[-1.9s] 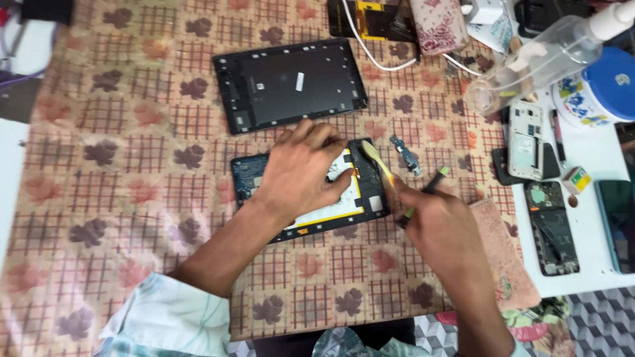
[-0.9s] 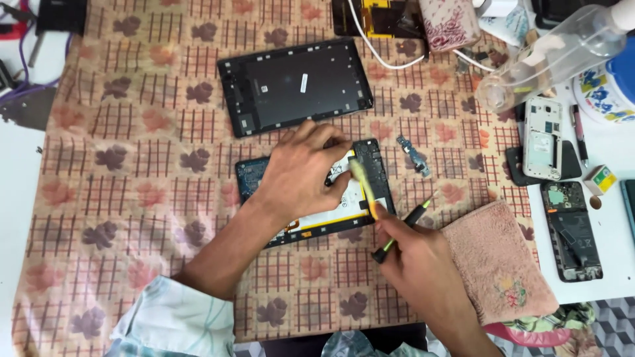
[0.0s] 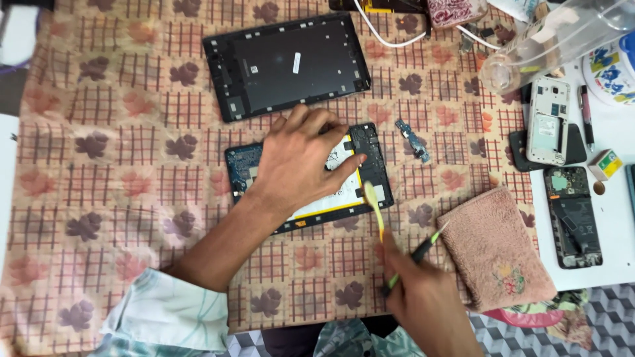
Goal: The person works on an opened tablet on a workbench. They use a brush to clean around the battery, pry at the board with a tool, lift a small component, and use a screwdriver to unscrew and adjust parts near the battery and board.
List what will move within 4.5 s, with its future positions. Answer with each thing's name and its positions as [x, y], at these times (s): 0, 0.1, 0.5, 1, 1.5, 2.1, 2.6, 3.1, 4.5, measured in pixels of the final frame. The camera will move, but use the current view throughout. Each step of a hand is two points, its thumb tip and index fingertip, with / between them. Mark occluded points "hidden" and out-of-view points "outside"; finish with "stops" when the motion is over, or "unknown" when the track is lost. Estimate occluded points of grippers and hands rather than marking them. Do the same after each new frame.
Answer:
yellow toothbrush: [382, 234] [369, 260] [378, 258] [389, 244] [402, 230] [389, 235] [388, 240] [385, 245] [383, 226]
black and green screwdriver: [419, 255] [408, 280] [417, 277] [424, 270] [439, 252] [428, 253] [424, 263] [417, 271] [415, 248]
left hand: [359, 162]/[341, 136] [353, 161]/[342, 134] [351, 164]/[344, 136] [349, 166]/[345, 136] [348, 163]/[343, 131] [347, 165]/[343, 134] [348, 167]/[346, 135] [346, 168]/[345, 136] [340, 171]/[344, 139]
right hand: [403, 287]/[383, 239] [398, 299]/[377, 254] [396, 304]/[386, 267] [398, 289]/[381, 231] [418, 277]/[405, 232] [411, 286]/[383, 251] [405, 294]/[386, 246] [401, 307]/[392, 252] [399, 279]/[385, 226]

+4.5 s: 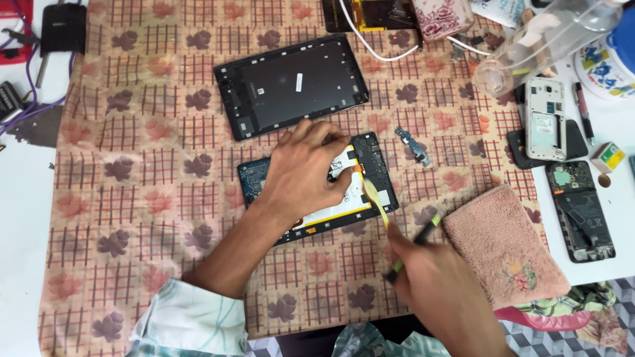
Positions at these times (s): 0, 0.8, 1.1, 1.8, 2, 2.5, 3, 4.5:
yellow toothbrush: [386, 222] [374, 190] [369, 167] [377, 180] [367, 169] [381, 167] [388, 170] [401, 203]
black and green screwdriver: [418, 241] [401, 205] [397, 181] [408, 192] [394, 183] [415, 179] [418, 184] [432, 222]
left hand: [342, 173]/[343, 144] [344, 173]/[336, 117] [346, 174]/[337, 118] [345, 174]/[338, 123] [348, 175]/[340, 125] [347, 175]/[338, 124] [348, 175]/[340, 126] [346, 174]/[340, 134]
right hand: [406, 271]/[389, 222] [387, 234]/[379, 185] [389, 213]/[380, 171] [398, 218]/[380, 181] [383, 204]/[376, 170] [401, 204]/[384, 171] [402, 211]/[396, 174] [387, 247]/[404, 201]

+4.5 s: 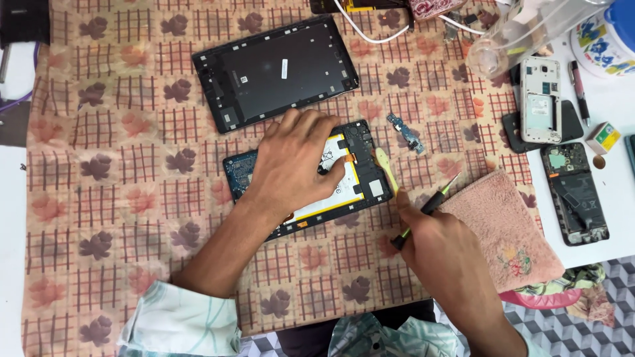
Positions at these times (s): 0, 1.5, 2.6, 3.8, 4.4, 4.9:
yellow toothbrush: [396, 190] [376, 225] [351, 159] [385, 229] [398, 211] [392, 206]
black and green screwdriver: [429, 208] [406, 244] [378, 166] [421, 244] [431, 225] [431, 214]
left hand: [339, 162]/[331, 121] [337, 168]/[333, 127] [336, 165]/[321, 98] [334, 163]/[320, 101] [335, 163]/[322, 104] [335, 161]/[326, 106]
right hand: [383, 235]/[399, 187] [393, 281]/[387, 235] [366, 203]/[362, 168] [410, 277]/[386, 234] [417, 253]/[401, 208] [414, 242]/[393, 203]

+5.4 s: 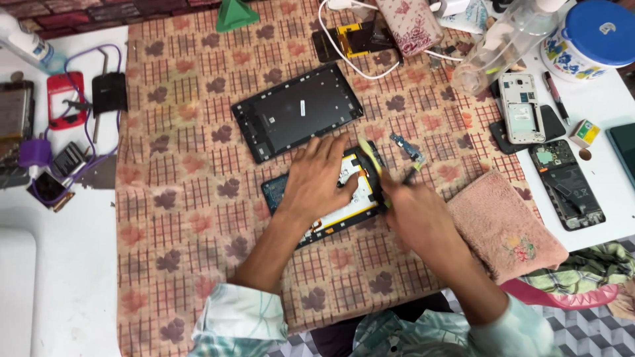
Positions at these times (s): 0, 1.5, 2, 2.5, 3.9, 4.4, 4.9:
yellow toothbrush: [380, 172] [442, 195] [442, 195] [442, 195] [454, 188] [458, 119] [458, 119]
black and green screwdriver: [408, 178] [418, 131] [397, 130] [397, 122] [495, 39] [424, 113] [404, 136]
small blue circuit board: [408, 149] [412, 150] [373, 150] [362, 153] [415, 85] [377, 128] [373, 163]
left hand: [354, 176]/[342, 134] [356, 178]/[348, 147] [357, 175]/[358, 146] [368, 190]/[370, 175] [397, 169]/[406, 164] [361, 137]/[363, 119] [375, 186]/[366, 158]
right hand: [393, 210]/[387, 173] [418, 163]/[414, 150] [374, 154]/[361, 142] [371, 158]/[365, 137] [444, 79]/[451, 72] [381, 137]/[392, 134] [384, 173]/[381, 166]

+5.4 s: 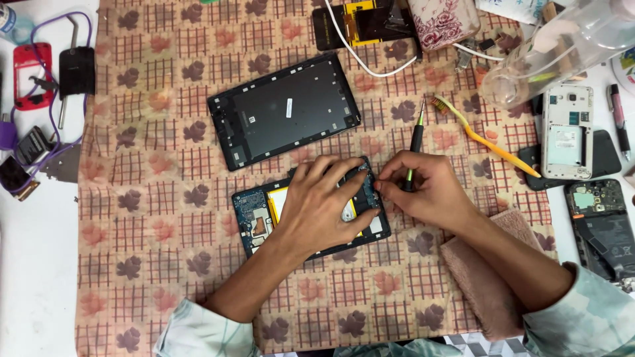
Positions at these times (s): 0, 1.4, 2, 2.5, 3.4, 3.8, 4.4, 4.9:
left hand: [373, 216]/[360, 177] [369, 213]/[358, 149] [369, 209]/[350, 145] [370, 208]/[358, 149] [373, 208]/[364, 154] [373, 207]/[365, 153] [373, 202]/[360, 156] [369, 195]/[361, 162]
right hand: [381, 188]/[381, 182] [379, 197]/[379, 187] [376, 197]/[377, 183] [380, 191]/[376, 176] [382, 191]/[381, 182] [384, 192]/[383, 183] [387, 197]/[383, 185] [385, 214]/[380, 185]

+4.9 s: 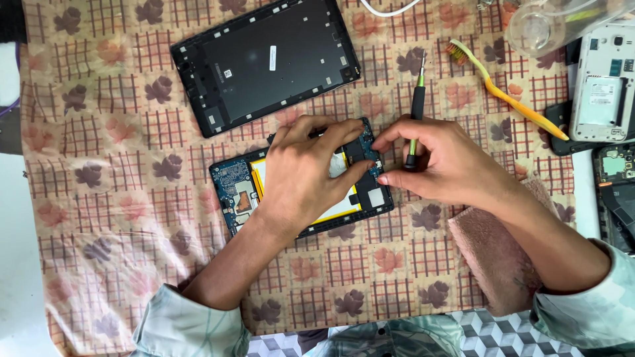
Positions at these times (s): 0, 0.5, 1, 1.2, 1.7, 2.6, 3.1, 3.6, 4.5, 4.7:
black and green screwdriver: [417, 109] [419, 108] [416, 107] [416, 108] [419, 102] [428, 138] [431, 141] [428, 144] [428, 146] [431, 140]
left hand: [366, 163]/[358, 124] [366, 165]/[357, 123] [365, 172]/[360, 117] [366, 171]/[361, 109] [356, 154]/[354, 112] [349, 152]/[358, 125] [353, 154]/[360, 124] [353, 154]/[360, 117] stops
right hand: [384, 184]/[378, 152] [383, 181]/[382, 153] [379, 180]/[377, 153] [382, 181]/[382, 158] [383, 157]/[378, 144] [400, 146]/[397, 137] [393, 147]/[395, 142] [389, 146]/[390, 139] [389, 143]/[393, 141] [394, 143]/[395, 143]

